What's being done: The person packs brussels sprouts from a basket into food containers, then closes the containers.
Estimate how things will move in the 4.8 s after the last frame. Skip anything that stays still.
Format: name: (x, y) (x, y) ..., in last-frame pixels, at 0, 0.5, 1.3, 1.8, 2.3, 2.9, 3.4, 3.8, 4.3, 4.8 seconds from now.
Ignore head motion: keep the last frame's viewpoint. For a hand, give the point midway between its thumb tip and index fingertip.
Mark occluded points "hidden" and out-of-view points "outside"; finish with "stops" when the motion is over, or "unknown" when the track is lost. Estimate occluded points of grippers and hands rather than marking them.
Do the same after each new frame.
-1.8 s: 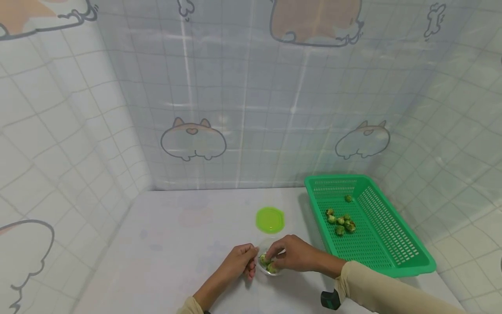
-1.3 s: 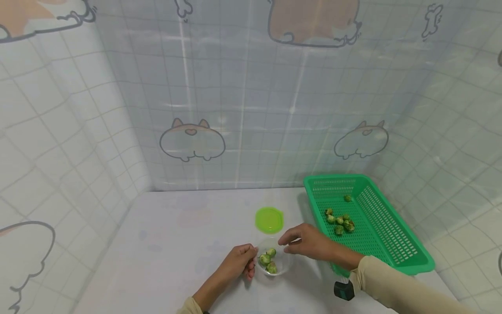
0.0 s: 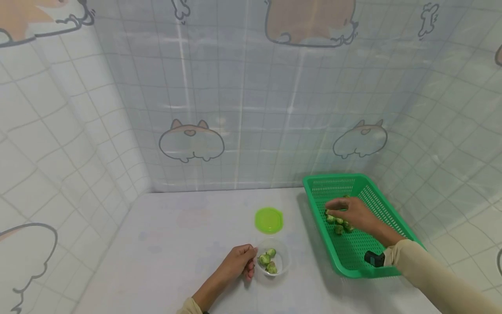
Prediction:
brussels sprout: hidden hidden (345, 217) (344, 217) (345, 217) (345, 215) (343, 214) (336, 212) (330, 211) (318, 214)
right hand: (322, 212) (332, 213) (340, 215) (338, 216) (338, 217) (341, 215) (337, 214) (330, 212) (326, 211) (313, 214)

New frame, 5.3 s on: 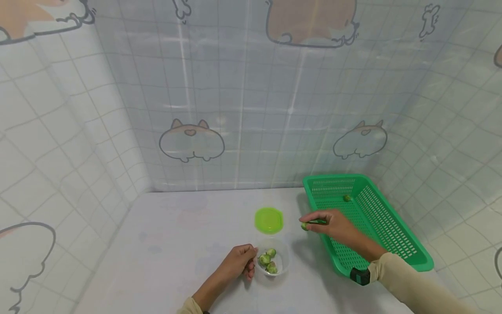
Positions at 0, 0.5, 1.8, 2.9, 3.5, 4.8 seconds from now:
brussels sprout: (304, 226) (291, 238) (276, 255) (278, 258) stops
right hand: (298, 227) (285, 239) (265, 261) (264, 265) (265, 257) (319, 195)

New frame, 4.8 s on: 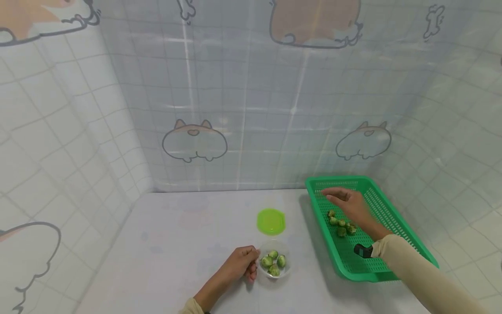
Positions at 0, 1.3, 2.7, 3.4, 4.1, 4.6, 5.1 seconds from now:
brussels sprout: hidden (350, 199) (348, 201) (342, 198) (335, 199) (326, 209) (311, 222)
right hand: (322, 197) (344, 200) (343, 202) (338, 199) (332, 202) (324, 210) (308, 224)

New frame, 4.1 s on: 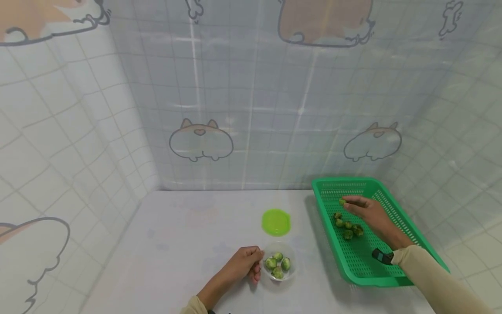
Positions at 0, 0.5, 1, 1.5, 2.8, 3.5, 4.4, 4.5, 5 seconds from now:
brussels sprout: (343, 201) (333, 211) (318, 225) (307, 233) (274, 254) (270, 256) stops
right hand: (340, 204) (332, 213) (315, 226) (303, 234) (266, 256) (262, 260) (273, 256) (276, 255) (291, 248)

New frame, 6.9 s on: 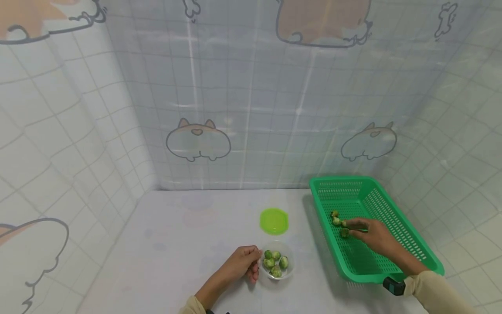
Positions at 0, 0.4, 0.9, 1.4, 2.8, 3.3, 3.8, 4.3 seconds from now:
brussels sprout: (344, 223) (344, 223) (344, 223) (344, 224) (341, 223) (335, 221) (324, 224) (310, 232)
right hand: (343, 231) (344, 228) (341, 222) (339, 225) (336, 222) (331, 220) (320, 224) (305, 231)

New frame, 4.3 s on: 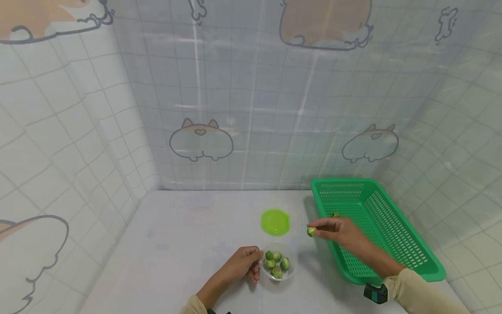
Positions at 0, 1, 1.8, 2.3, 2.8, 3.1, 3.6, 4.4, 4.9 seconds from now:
brussels sprout: (311, 231) (286, 245) (272, 261) (268, 266) stops
right hand: (306, 231) (279, 247) (264, 263) (259, 269) (260, 270) (264, 264) (282, 247) (313, 225) (328, 212)

